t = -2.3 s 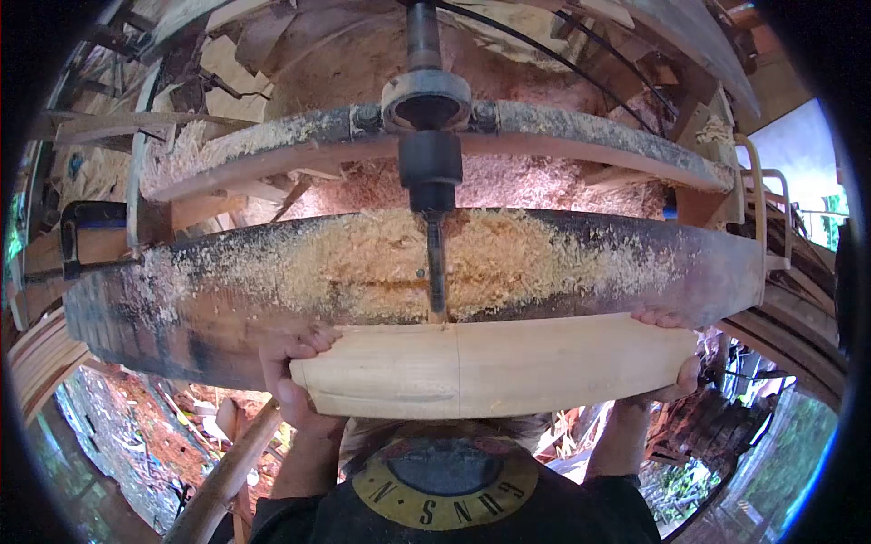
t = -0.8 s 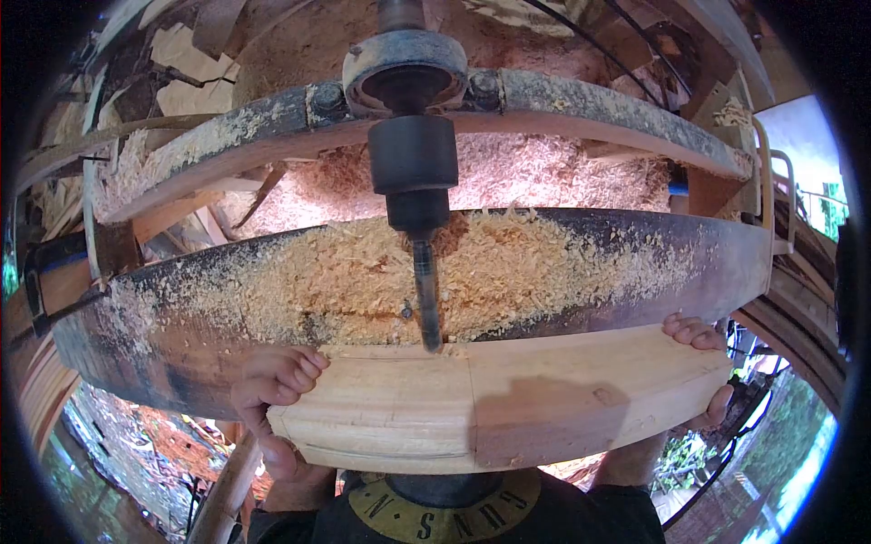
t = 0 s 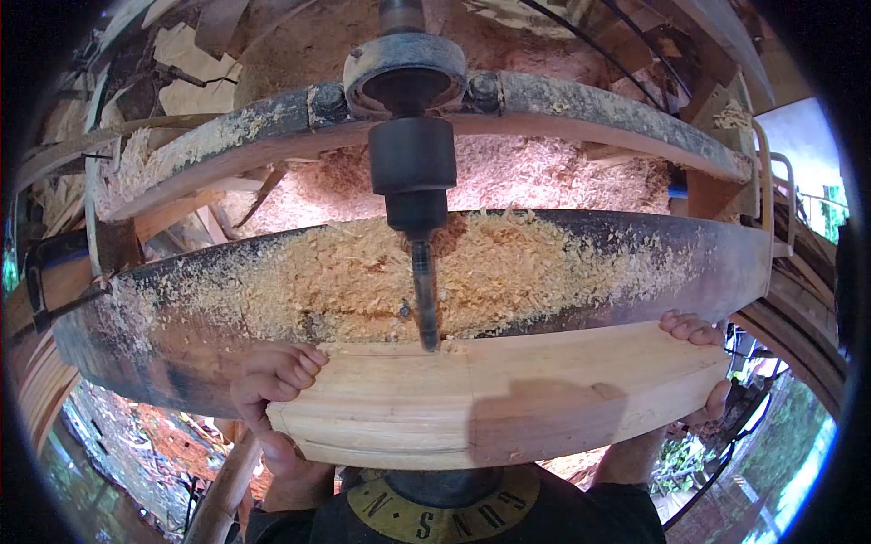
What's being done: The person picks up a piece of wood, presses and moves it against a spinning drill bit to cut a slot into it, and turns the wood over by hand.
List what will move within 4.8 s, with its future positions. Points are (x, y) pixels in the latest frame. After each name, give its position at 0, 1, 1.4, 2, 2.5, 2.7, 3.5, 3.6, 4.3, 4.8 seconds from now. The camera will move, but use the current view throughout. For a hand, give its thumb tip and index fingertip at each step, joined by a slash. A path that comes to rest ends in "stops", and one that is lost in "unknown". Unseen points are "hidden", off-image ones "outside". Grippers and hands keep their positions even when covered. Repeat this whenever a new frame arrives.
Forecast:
pale rectangular wooden block: (499, 398) (502, 399) (504, 399) (503, 379) (505, 374) (507, 401) (512, 397) (510, 396) (505, 367) (507, 401)
left hand: (275, 443)/(288, 394) (269, 457)/(288, 388) (261, 449)/(283, 383) (244, 431)/(271, 354) (241, 402)/(265, 343) (262, 447)/(285, 379) (284, 470)/(299, 396) (281, 470)/(298, 395) (242, 401)/(260, 356) (298, 494)/(300, 416)
right hand: (721, 391)/(696, 337) (725, 387)/(698, 334) (727, 383)/(700, 331) (736, 371)/(707, 315) (736, 362)/(707, 305) (725, 378)/(696, 327) (718, 380)/(689, 330) (718, 379)/(690, 331) (725, 356)/(695, 303) (707, 362)/(677, 318)

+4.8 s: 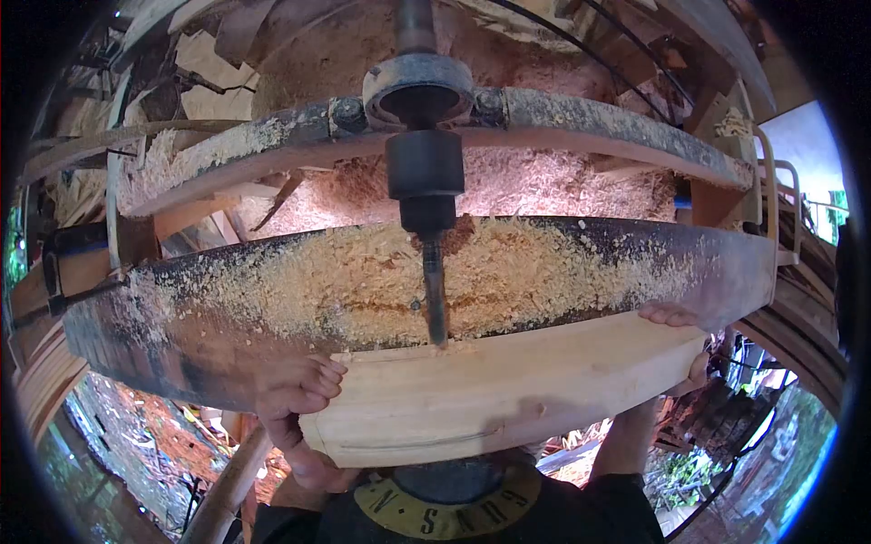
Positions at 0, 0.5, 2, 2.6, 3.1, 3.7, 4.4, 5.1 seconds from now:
pale rectangular wooden block: (509, 390) (508, 388) (511, 348) (514, 357) (515, 390) (515, 382) (517, 378) (520, 367)
left hand: (307, 471)/(314, 399) (302, 465)/(319, 394) (297, 409)/(309, 348) (355, 409)/(312, 352) (316, 467)/(334, 405) (320, 455)/(335, 388) (318, 462)/(334, 385) (343, 401)/(331, 371)
right hand: (706, 362)/(675, 319) (703, 355)/(671, 316) (712, 328)/(679, 285) (709, 334)/(679, 294) (704, 355)/(674, 315) (705, 352)/(676, 312) (707, 354)/(677, 313) (707, 347)/(677, 306)

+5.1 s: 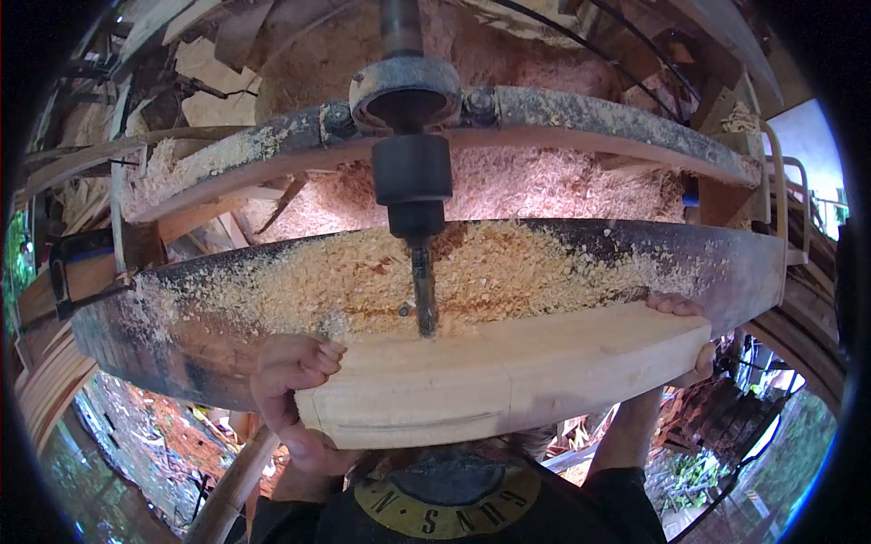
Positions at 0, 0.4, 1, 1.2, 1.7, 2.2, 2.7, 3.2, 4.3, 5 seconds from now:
pale rectangular wooden block: (508, 375) (503, 357) (522, 383) (522, 384) (515, 376) (510, 371) (509, 359) (510, 352) (518, 389) (516, 384)
left hand: (326, 406)/(316, 377) (276, 409)/(294, 347) (322, 466)/(333, 400) (320, 469)/(335, 406) (332, 455)/(330, 395) (342, 441)/(322, 382) (316, 424)/(314, 372) (281, 412)/(309, 344) (312, 463)/(335, 396) (330, 469)/(337, 387)
right hand: (711, 354)/(680, 311) (712, 339)/(682, 293) (718, 343)/(689, 303) (716, 347)/(688, 303) (717, 343)/(684, 301) (718, 339)/(688, 295) (721, 326)/(689, 280) (721, 329)/(689, 282) (714, 356)/(685, 315) (716, 355)/(687, 314)

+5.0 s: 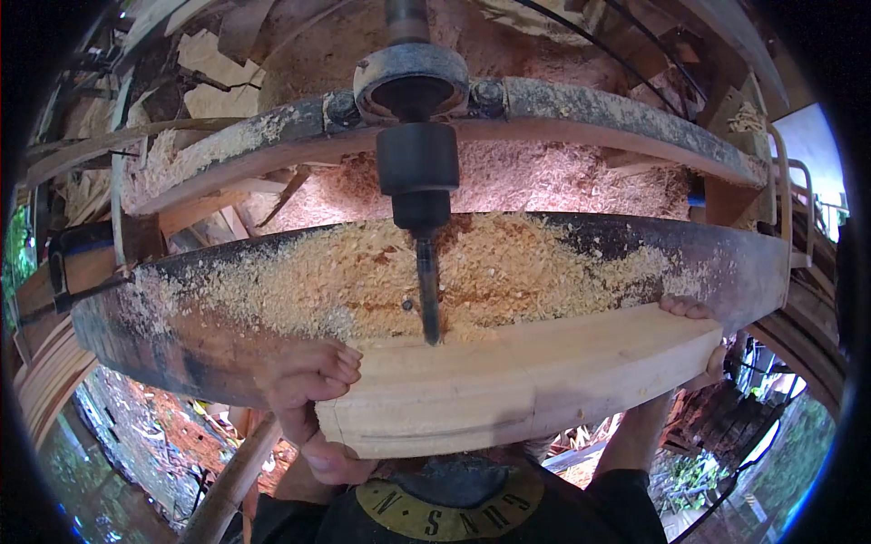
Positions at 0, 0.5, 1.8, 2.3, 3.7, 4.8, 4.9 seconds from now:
pale rectangular wooden block: (523, 382) (527, 375) (531, 378) (533, 392) (539, 375) (541, 354) (542, 353)
left hand: (327, 470)/(337, 383) (322, 454)/(330, 375) (313, 436)/(334, 379) (331, 467)/(352, 398) (341, 459)/(350, 379) (381, 401)/(338, 342) (344, 408)/(334, 341)
right hand: (723, 355)/(695, 313) (727, 349)/(697, 308) (720, 348)/(696, 311) (723, 361)/(697, 321) (725, 356)/(702, 311) (730, 339)/(701, 296) (732, 339)/(702, 296)

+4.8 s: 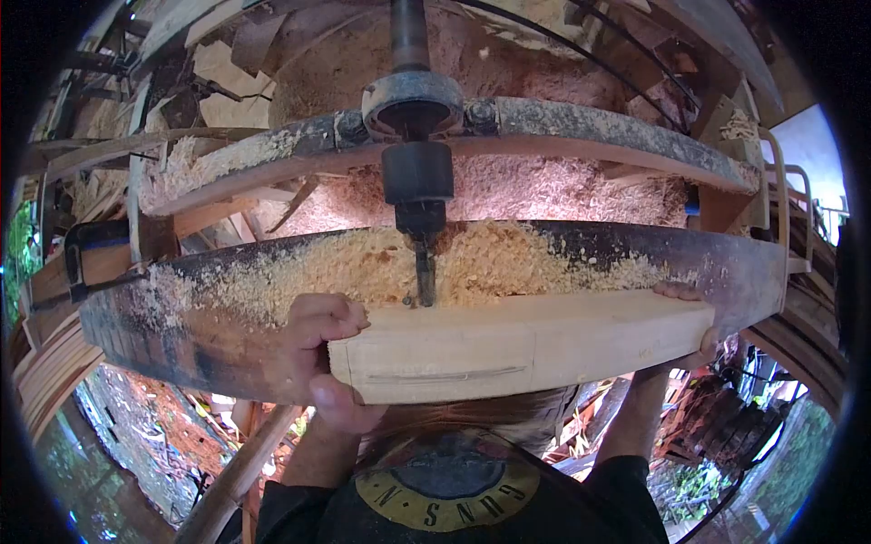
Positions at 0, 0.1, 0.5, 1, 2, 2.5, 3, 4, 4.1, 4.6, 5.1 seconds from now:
pale rectangular wooden block: (525, 345) (526, 344) (527, 349) (527, 385) (528, 370) (530, 365) (533, 354) (533, 377) (532, 380) (536, 373) (537, 369)
left hand: (381, 378)/(346, 328) (349, 381)/(341, 327) (316, 379)/(345, 324) (357, 438)/(360, 390) (359, 431)/(366, 376) (356, 424)/(360, 370) (353, 397)/(357, 347) (367, 420)/(369, 386) (363, 426)/(366, 393) (372, 426)/(377, 378) (374, 429)/(381, 377)
right hand: (716, 337)/(685, 297) (717, 337)/(686, 296) (715, 334)/(684, 295) (713, 355)/(686, 316) (715, 353)/(688, 314) (717, 350)/(692, 311) (718, 344)/(690, 302) (717, 348)/(694, 309) (718, 355)/(693, 317) (718, 356)/(694, 317) (717, 348)/(692, 310)

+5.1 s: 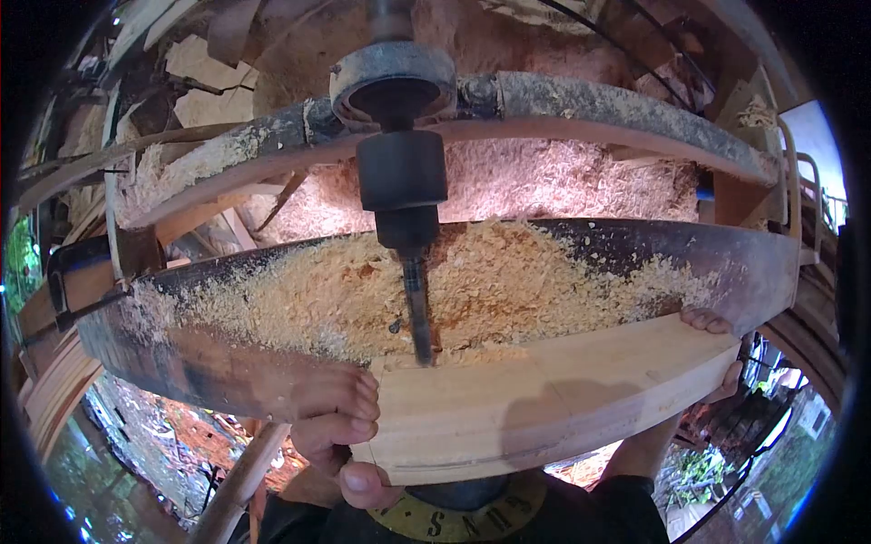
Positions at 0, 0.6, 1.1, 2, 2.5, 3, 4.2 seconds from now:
pale rectangular wooden block: (547, 403) (550, 398) (555, 390) (558, 373) (559, 411) (562, 409) (562, 397)
left hand: (357, 492)/(366, 425) (357, 480)/(360, 419) (354, 458)/(355, 405) (345, 432)/(343, 373) (367, 473)/(366, 433) (362, 538)/(393, 476) (359, 514)/(398, 453)
right hand: (739, 364)/(716, 322) (741, 362)/(716, 318) (743, 360)/(721, 314) (744, 347)/(722, 301) (741, 372)/(720, 330) (740, 374)/(719, 330) (741, 366)/(721, 319)

